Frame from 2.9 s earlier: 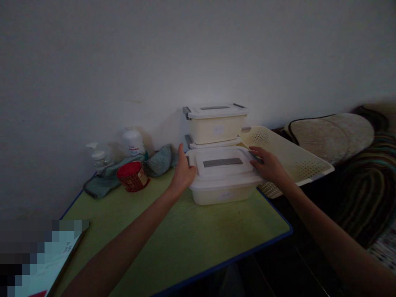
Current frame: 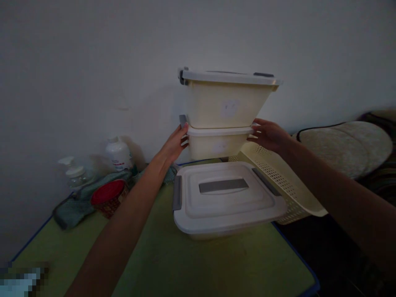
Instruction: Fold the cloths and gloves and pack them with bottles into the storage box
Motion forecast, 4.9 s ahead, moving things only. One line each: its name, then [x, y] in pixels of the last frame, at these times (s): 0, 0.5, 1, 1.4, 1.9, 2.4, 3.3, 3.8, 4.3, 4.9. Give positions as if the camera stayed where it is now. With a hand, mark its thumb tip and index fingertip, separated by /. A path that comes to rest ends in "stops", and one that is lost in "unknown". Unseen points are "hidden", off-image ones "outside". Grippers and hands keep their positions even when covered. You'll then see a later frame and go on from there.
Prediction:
cream plastic storage box: [226, 203] [226, 203] [226, 203] [226, 203] [226, 203] [222, 195] [211, 169] [212, 173] stops
cream plastic storage box: [219, 142] [234, 145] [254, 197] [252, 212] [245, 207] [228, 173] [213, 140] [209, 138] stops
cream plastic storage box: [228, 102] [245, 74] [274, 75] [269, 90] [262, 99] [239, 99] [217, 96] [219, 96] [221, 88] [234, 91]
white box lid with gray handle: [230, 77] [258, 13] hidden hidden [290, 5] [245, 47] [217, 69] [219, 69] [221, 56] [241, 30]
left hand: [189, 121]/[192, 125] [183, 107]/[192, 126] [173, 129]/[188, 149] [167, 144]/[187, 156] [169, 152]/[184, 154] [177, 140]/[183, 144] [182, 120]/[185, 126] [186, 121]/[176, 103] unknown
right hand: [251, 128]/[244, 120] [283, 117]/[275, 113] [331, 145]/[320, 136] [334, 157]/[325, 145] [315, 158]/[299, 146] [279, 140]/[274, 133] [244, 116]/[242, 118] [244, 115]/[241, 108] [249, 96]/[247, 95] [267, 122]/[278, 112]

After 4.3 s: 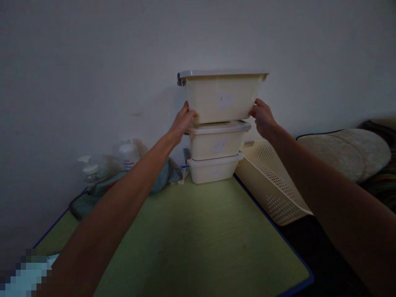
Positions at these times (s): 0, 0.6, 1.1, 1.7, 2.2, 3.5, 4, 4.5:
cream plastic storage box: [223, 98] [233, 104] [183, 193] [166, 221] [167, 225] [165, 230] stops
white box lid with gray handle: [223, 73] [237, 65] [187, 143] [172, 184] [172, 189] [170, 194] stops
right hand: [248, 105]/[246, 105] [260, 128]/[270, 120] [221, 201]/[232, 186] [197, 226]/[206, 209] [195, 227]/[203, 208] [198, 177]/[198, 173] [200, 180]/[196, 171] [206, 178]/[198, 179]

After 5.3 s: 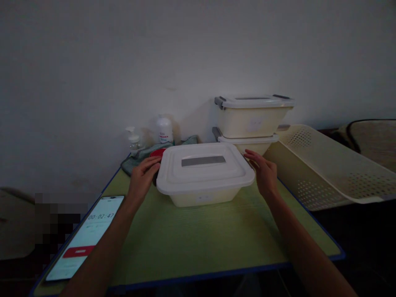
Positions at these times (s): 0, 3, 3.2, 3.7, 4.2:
white box lid with gray handle: [204, 165] [258, 100] [258, 99] [257, 99] [254, 98]
left hand: [160, 163]/[163, 159] [222, 96]/[226, 103] [222, 96]/[226, 102] [221, 96]/[223, 102] [210, 85]/[209, 89]
right hand: [253, 154]/[245, 155] [292, 97]/[289, 98] [291, 95]/[288, 97] [290, 93]/[285, 95] [312, 88]/[302, 92]

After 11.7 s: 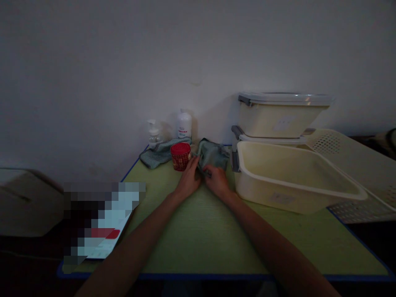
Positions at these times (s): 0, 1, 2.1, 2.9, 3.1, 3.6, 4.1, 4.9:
gray-green cleaning cloth: [212, 155] [196, 175] [199, 205] [196, 202] [192, 191] [191, 204] [189, 262] [190, 216]
left hand: [198, 178]/[201, 157] [184, 172]/[187, 172] [167, 180]/[161, 173] [148, 150]/[148, 151] [149, 138]/[151, 140] [120, 207]/[131, 204] outside [155, 194]/[153, 200]
right hand: [208, 176]/[200, 172] [209, 181]/[198, 174] [240, 218]/[243, 207] [244, 172]/[254, 172] [241, 151]/[242, 154] [263, 213]/[255, 219] outside [229, 192]/[224, 195]

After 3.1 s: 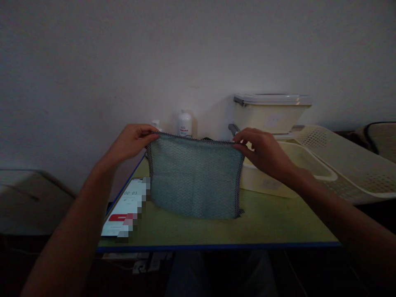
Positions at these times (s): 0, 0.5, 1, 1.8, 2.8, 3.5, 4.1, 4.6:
gray-green cleaning cloth: [196, 177] [197, 182] [196, 231] [194, 202] [194, 201] [196, 199] [196, 199] [193, 201]
left hand: [159, 135]/[160, 138] [140, 189]/[148, 188] [130, 274]/[140, 271] [163, 185]/[160, 191] [162, 184]/[167, 182] [165, 188]/[170, 187] [182, 203]/[184, 187] [180, 207]/[180, 188]
right hand: [234, 144]/[236, 146] [250, 188]/[245, 193] [254, 260]/[254, 271] [227, 182]/[222, 185] [225, 183]/[220, 183] [227, 184]/[221, 185] [186, 206]/[189, 187] [202, 208]/[203, 186]

